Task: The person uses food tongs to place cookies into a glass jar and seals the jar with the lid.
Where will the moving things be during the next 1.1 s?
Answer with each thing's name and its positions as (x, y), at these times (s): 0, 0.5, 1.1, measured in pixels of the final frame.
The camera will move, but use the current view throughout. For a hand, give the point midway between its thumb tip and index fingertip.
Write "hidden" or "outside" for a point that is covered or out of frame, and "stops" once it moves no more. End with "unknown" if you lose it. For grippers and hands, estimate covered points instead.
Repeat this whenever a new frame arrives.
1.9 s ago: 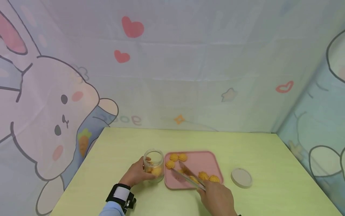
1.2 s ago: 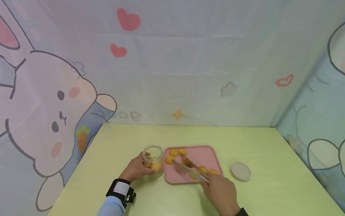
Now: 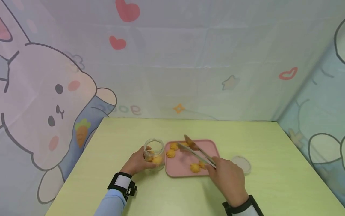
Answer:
metal food tongs: (198, 153) (196, 147) (177, 141)
round yellow cookie: (188, 145) (184, 139) (165, 134)
right hand: (210, 161) (208, 156) (192, 152)

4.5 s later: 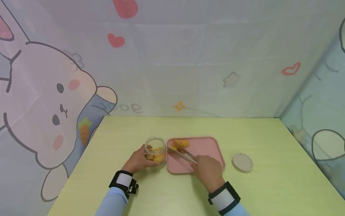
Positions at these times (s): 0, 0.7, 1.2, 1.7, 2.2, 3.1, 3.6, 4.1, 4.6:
metal food tongs: (184, 154) (187, 157) (190, 158) (194, 153) (186, 155) (194, 145) (173, 140) (179, 140) (196, 145)
round yellow cookie: (174, 149) (177, 151) (180, 153) (174, 149) (174, 148) (182, 138) (157, 132) hidden hidden
right hand: (197, 161) (200, 164) (203, 165) (207, 162) (198, 162) (205, 155) (191, 153) (194, 151) (208, 156)

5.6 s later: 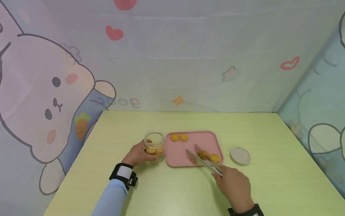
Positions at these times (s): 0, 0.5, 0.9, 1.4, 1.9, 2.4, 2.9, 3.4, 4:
metal food tongs: (205, 161) (205, 157) (205, 157) (205, 152) (194, 138) (177, 133) (169, 135) (174, 134) (190, 132)
round yellow cookie: (196, 158) (196, 150) (196, 148) (194, 142) (181, 127) (164, 123) (158, 127) (153, 142) (153, 142)
right hand: (216, 168) (215, 167) (216, 165) (216, 161) (206, 150) (193, 144) (187, 148) (191, 146) (203, 144)

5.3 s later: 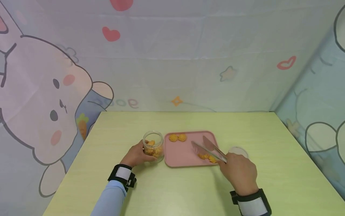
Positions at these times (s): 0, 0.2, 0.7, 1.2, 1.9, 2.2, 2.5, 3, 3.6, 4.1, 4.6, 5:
metal food tongs: (211, 151) (211, 155) (207, 154) (206, 148) (179, 133) (169, 134) (169, 136) (186, 136) (211, 147) (223, 157) (219, 158) (217, 157)
round yellow cookie: (203, 155) (203, 155) (202, 150) (198, 142) (169, 128) (158, 129) (155, 142) stops
right hand: (223, 161) (224, 164) (219, 163) (216, 156) (195, 146) (185, 145) (186, 147) (201, 148) (222, 158) (234, 169) (229, 169) (228, 167)

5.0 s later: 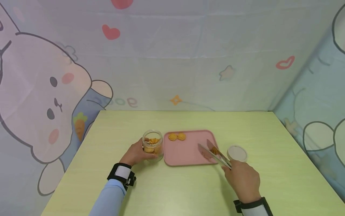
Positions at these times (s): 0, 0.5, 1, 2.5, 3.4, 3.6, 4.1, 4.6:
metal food tongs: (216, 155) (212, 155) (210, 152) (171, 132) (168, 133) (171, 131) (177, 129) (184, 130)
round yellow cookie: (210, 152) (206, 151) (203, 147) (162, 129) (154, 140) hidden hidden hidden
right hand: (227, 166) (223, 164) (220, 161) (187, 145) (184, 143) (187, 143) (191, 138) (196, 140)

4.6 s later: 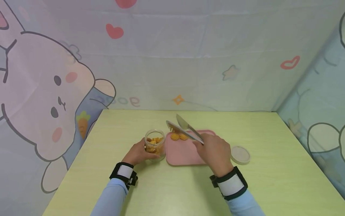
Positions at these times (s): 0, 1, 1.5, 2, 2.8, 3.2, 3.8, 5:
metal food tongs: (187, 130) (193, 137) (192, 136) (196, 141) (201, 139) (195, 135) (180, 133) (179, 133)
round yellow cookie: (183, 136) (185, 133) (185, 132) (189, 135) (192, 133) (184, 127) (167, 124) (156, 140)
right hand: (199, 140) (204, 146) (204, 146) (208, 151) (211, 149) (207, 144) (195, 145) (195, 145)

